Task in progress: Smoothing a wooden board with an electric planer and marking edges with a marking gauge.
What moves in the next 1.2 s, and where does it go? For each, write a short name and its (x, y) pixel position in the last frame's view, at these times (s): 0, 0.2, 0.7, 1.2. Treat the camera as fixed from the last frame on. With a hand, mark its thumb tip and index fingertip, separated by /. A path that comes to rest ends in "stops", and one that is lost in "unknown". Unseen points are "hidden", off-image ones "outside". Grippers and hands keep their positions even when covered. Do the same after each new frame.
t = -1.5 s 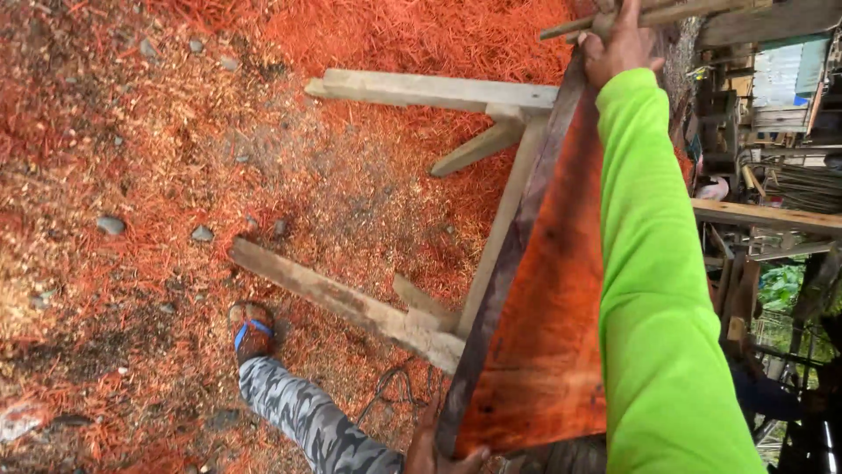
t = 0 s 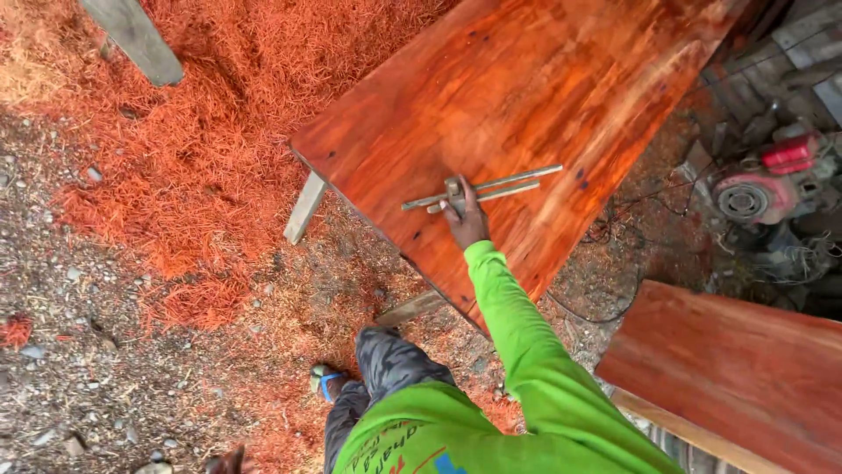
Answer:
wooden marking gauge: (457, 196) (459, 200) (468, 204) (445, 181)
left hand: (235, 436)/(228, 438) (218, 372)/(215, 376) (238, 226)/(242, 238) (283, 142)/(296, 150)
right hand: (442, 205)/(459, 176) (445, 210)/(463, 180) (451, 214)/(472, 187) (450, 175)/(458, 178)

